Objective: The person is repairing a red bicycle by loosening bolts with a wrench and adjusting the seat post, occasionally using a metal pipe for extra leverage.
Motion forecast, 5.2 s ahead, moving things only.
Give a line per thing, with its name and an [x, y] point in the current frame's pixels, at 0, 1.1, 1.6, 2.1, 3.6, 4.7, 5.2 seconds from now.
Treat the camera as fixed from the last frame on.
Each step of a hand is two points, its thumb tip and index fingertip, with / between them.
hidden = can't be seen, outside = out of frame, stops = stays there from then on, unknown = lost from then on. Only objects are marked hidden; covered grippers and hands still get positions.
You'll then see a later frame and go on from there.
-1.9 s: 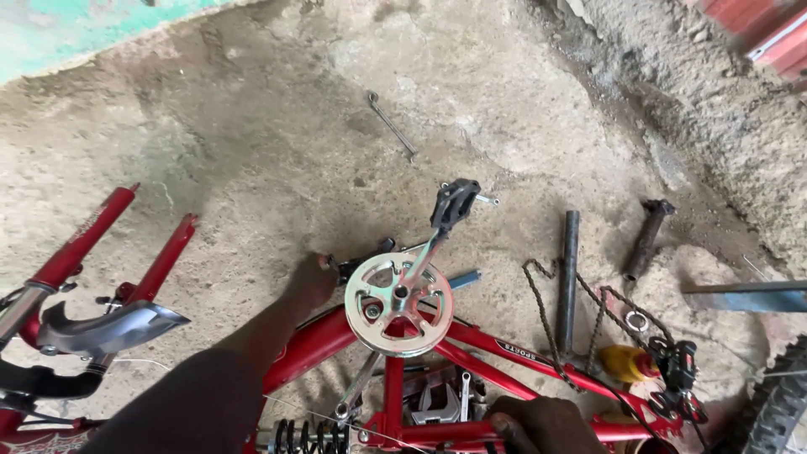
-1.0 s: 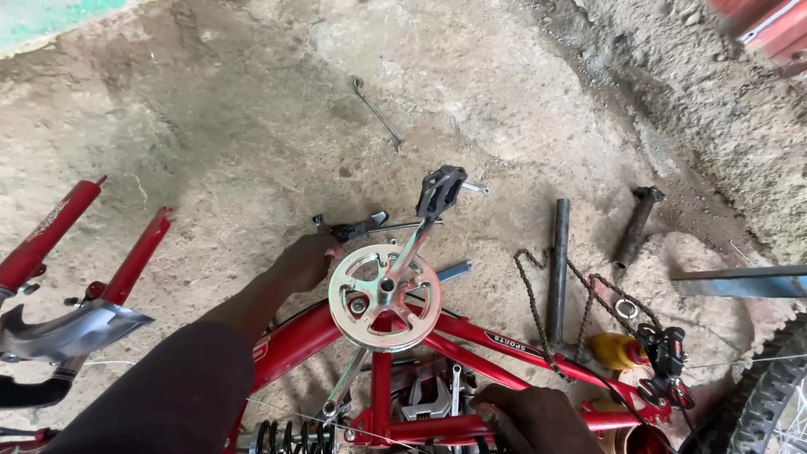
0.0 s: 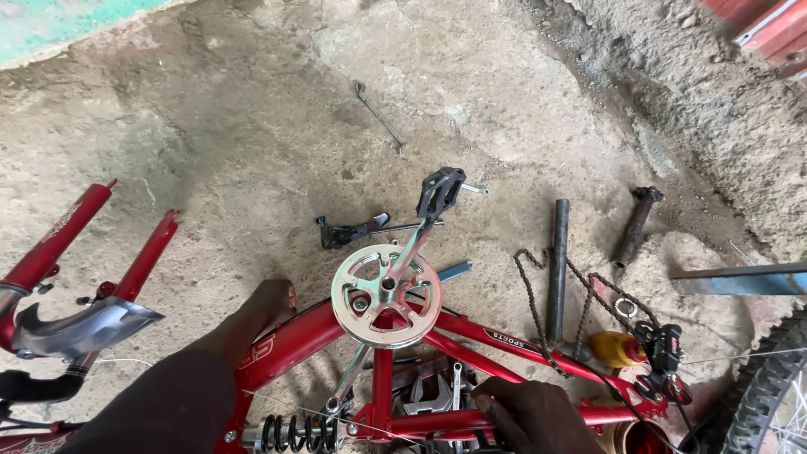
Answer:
red bicycle frame with black saddle: [303, 338] [298, 368] [255, 440] [245, 438] outside [375, 394] [369, 321]
left hand: [291, 314]/[292, 308] outside/[386, 442] outside outside outside outside [705, 410]/[621, 352]
right hand: [487, 405]/[483, 408] outside outside outside outside outside outside

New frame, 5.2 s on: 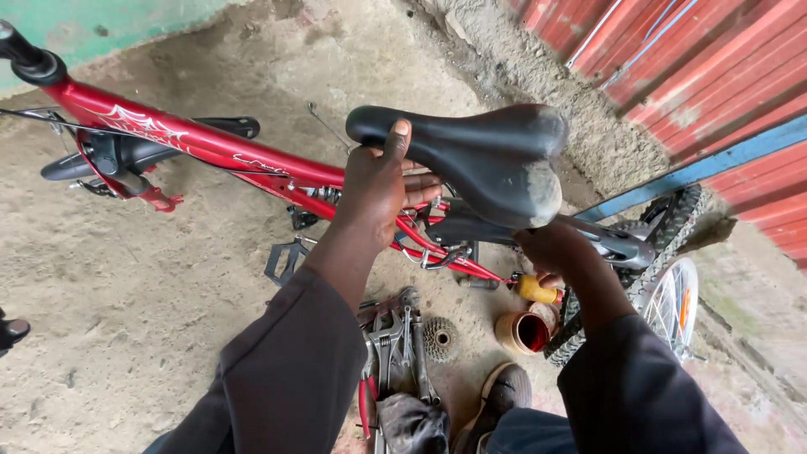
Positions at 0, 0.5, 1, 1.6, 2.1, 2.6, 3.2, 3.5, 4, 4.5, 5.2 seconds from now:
red bicycle frame with black saddle: [303, 177] [299, 172] [304, 176] [310, 193] [330, 176] [307, 203] [336, 179] [331, 187] [315, 202] stops
left hand: [400, 123]/[404, 145] [405, 121]/[408, 142] [411, 127]/[408, 151] [247, 137]/[249, 171] [277, 168]/[261, 140] [230, 189]/[227, 180] [437, 224]/[441, 221] [432, 203]/[426, 189] [427, 206]/[424, 203] [434, 201]/[426, 196] [436, 200]/[427, 198]
right hand: [521, 238]/[525, 251] [494, 221]/[498, 220] [558, 166]/[538, 178] [547, 156]/[525, 189] [550, 151]/[548, 166] [555, 80]/[538, 98] [558, 72]/[545, 94] [593, 86]/[550, 105] [458, 198]/[466, 202] [473, 194]/[472, 203] [502, 197]/[483, 216]

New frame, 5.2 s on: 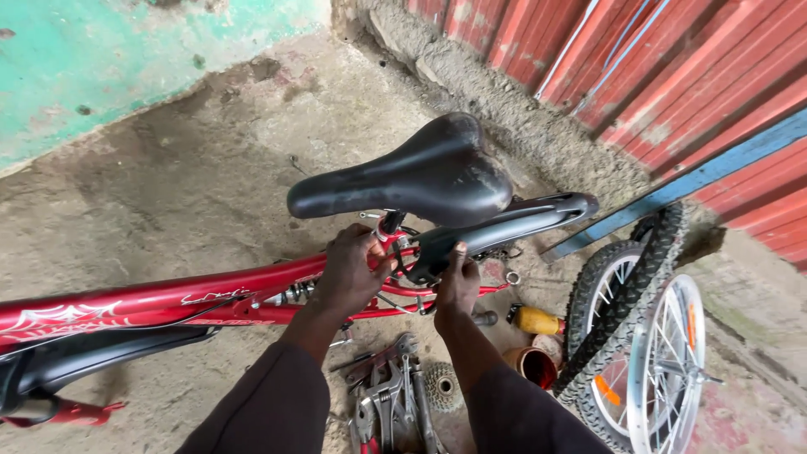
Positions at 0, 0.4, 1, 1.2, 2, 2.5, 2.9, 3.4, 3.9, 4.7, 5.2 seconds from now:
red bicycle frame with black saddle: [267, 280] [279, 282] [273, 276] [267, 277] [273, 277] [276, 268] [250, 292] stops
dark cloth rag: outside outside outside outside outside outside outside outside outside [450, 348] [459, 331]
left hand: [390, 263]/[381, 263] [375, 256]/[358, 240] [382, 269]/[366, 238] [385, 273]/[365, 238] [387, 277]/[368, 241] [380, 259]/[369, 253] [391, 394]/[390, 395] outside [371, 447]/[366, 453] [333, 408]/[337, 413] [303, 442]/[311, 440]
right hand: [462, 242]/[449, 261] [443, 264]/[446, 278] [443, 246]/[445, 257] [420, 244]/[437, 250] [417, 247]/[432, 243] [419, 245]/[428, 246] [417, 344]/[422, 350] [388, 439]/[380, 440] outside [521, 317]/[512, 327] [533, 301]/[532, 305]

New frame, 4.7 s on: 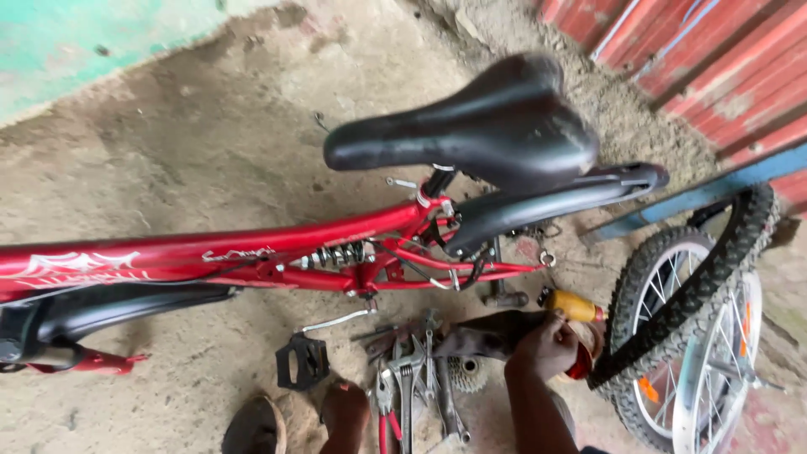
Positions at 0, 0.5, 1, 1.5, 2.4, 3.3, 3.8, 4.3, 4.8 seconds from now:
red bicycle frame with black saddle: [284, 246] [284, 246] [284, 246] [284, 246] [284, 246] [272, 265] [289, 268] [293, 295] [281, 245]
dark cloth rag: [492, 335] [506, 319] [438, 342] [400, 368] stops
left hand: [349, 383]/[352, 389] [317, 414]/[325, 413] [328, 442]/[331, 453] [353, 450]/[352, 453] [370, 338]/[376, 330] [315, 288]/[338, 281] [294, 301]/[318, 281] [324, 292]/[335, 280] [303, 268]/[328, 263]
right hand: [564, 312]/[551, 322] [582, 296]/[580, 300] [478, 353]/[484, 352] [398, 449]/[392, 451] [486, 330]/[476, 330] [398, 146]/[422, 126] [605, 128]/[522, 134] [612, 195]/[606, 157] [522, 137]/[514, 139]

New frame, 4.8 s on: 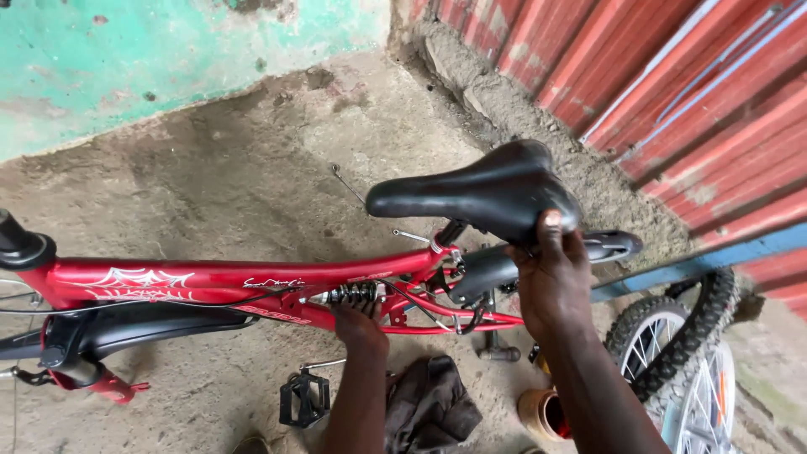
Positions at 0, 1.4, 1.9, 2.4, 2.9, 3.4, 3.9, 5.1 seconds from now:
red bicycle frame with black saddle: [315, 277] [303, 290] [290, 294] [299, 296] [297, 297] [321, 296] stops
dark cloth rag: [429, 404] [429, 404] [429, 404] [429, 404] [429, 404] [420, 409] [423, 390] [413, 357]
left hand: [328, 299]/[349, 296] [240, 291]/[218, 272] [214, 261]/[215, 284] [155, 300]/[128, 281] [103, 265]/[122, 270] [406, 394]/[401, 389] [404, 434]/[414, 423] [381, 337]/[377, 329]
right hand: [554, 217]/[543, 215] [497, 244]/[495, 252] [516, 233]/[504, 243] [526, 233]/[513, 242] [527, 235]/[508, 236] [420, 427]/[415, 400] [419, 418]/[415, 421] [439, 350]/[426, 321]

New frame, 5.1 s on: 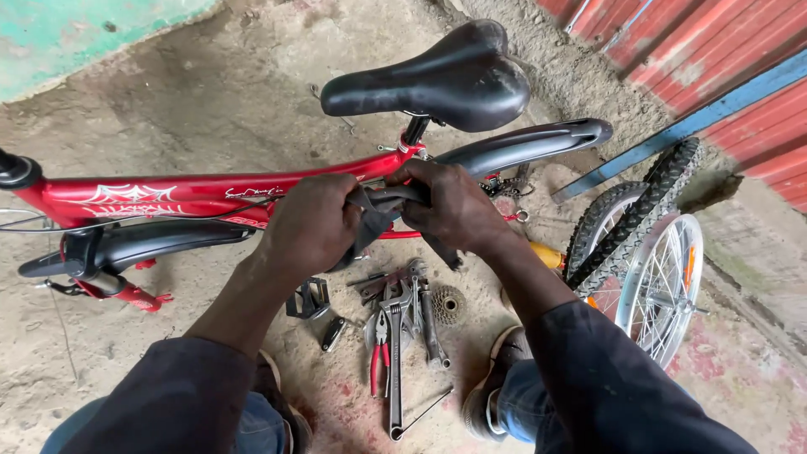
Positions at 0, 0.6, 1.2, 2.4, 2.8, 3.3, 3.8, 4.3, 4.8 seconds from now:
dark cloth rag: [378, 214] [410, 209] [396, 191] [405, 327] stops
left hand: [352, 210]/[349, 205] [446, 243]/[416, 195] [390, 170]/[385, 176] [389, 219]/[367, 219] [406, 208]/[392, 212] [400, 232]/[386, 221] [343, 236]/[337, 222] [326, 203]/[311, 203] [386, 268]/[367, 260]
right hand: [404, 211]/[390, 187] [417, 207]/[403, 173] [400, 226]/[405, 167] [422, 226]/[432, 244] [421, 218]/[435, 236] [418, 226]/[427, 230] [444, 238]/[450, 239] [455, 217]/[456, 220] [419, 271]/[445, 285]

